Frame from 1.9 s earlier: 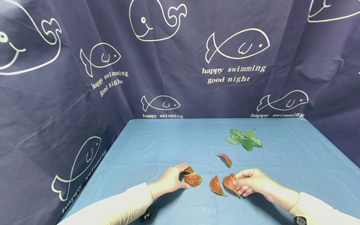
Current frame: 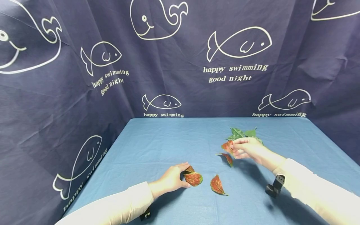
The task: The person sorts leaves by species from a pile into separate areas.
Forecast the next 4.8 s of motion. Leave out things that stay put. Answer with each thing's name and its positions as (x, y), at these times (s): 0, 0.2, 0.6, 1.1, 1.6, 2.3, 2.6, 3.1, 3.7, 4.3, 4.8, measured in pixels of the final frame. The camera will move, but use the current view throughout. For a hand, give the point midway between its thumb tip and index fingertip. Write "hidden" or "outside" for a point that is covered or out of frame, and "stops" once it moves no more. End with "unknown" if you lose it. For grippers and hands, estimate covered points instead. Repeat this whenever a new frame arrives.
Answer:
red leaf with green edge: (228, 148) (226, 144) (221, 137) (216, 133) (213, 130) (208, 124) (207, 124) (205, 124) (203, 127) (202, 130) (202, 130)
right hand: (233, 147) (232, 144) (226, 137) (222, 132) (218, 129) (214, 123) (212, 123) (210, 124) (208, 126) (207, 128) (210, 127)

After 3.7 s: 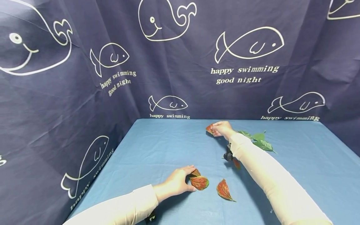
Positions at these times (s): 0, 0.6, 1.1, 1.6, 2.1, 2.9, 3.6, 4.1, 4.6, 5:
right hand: (215, 128) (214, 131) (217, 129) (219, 130) (219, 130) (224, 132) (227, 135) (230, 140) (228, 145) (230, 152)

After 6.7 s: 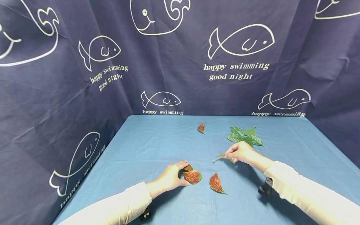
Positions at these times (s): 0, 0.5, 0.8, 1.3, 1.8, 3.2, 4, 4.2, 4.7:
curled red leaf with yellow underside: (226, 157) (226, 155) (225, 151) (223, 145) (222, 138) (216, 130) stops
right hand: (228, 157) (229, 153) (227, 149) (224, 142) (224, 136) (221, 127) stops

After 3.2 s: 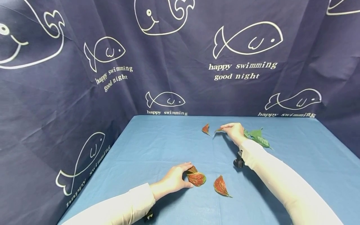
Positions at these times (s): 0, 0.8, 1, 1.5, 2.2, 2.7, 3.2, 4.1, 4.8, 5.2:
right hand: (226, 128) (225, 128) (224, 129) (227, 128) (234, 130) (234, 133) (229, 143) (227, 161) (229, 187) (229, 194)

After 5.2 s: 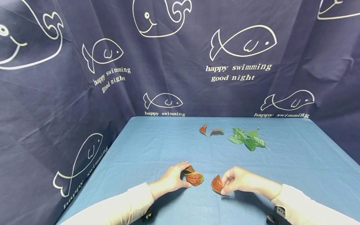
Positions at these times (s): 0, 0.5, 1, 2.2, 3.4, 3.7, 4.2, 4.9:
red leaf with green edge: (218, 186) (217, 184) (215, 178) (206, 150) (198, 134) stops
right hand: (226, 192) (227, 191) (225, 184) (214, 154) (206, 137) stops

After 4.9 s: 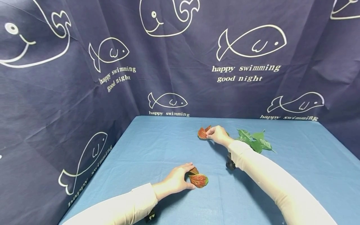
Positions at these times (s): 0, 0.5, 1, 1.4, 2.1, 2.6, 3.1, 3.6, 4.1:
right hand: (210, 136) (211, 137) (210, 137) (212, 135) (211, 135) (209, 138) (206, 146) (205, 153) (203, 170)

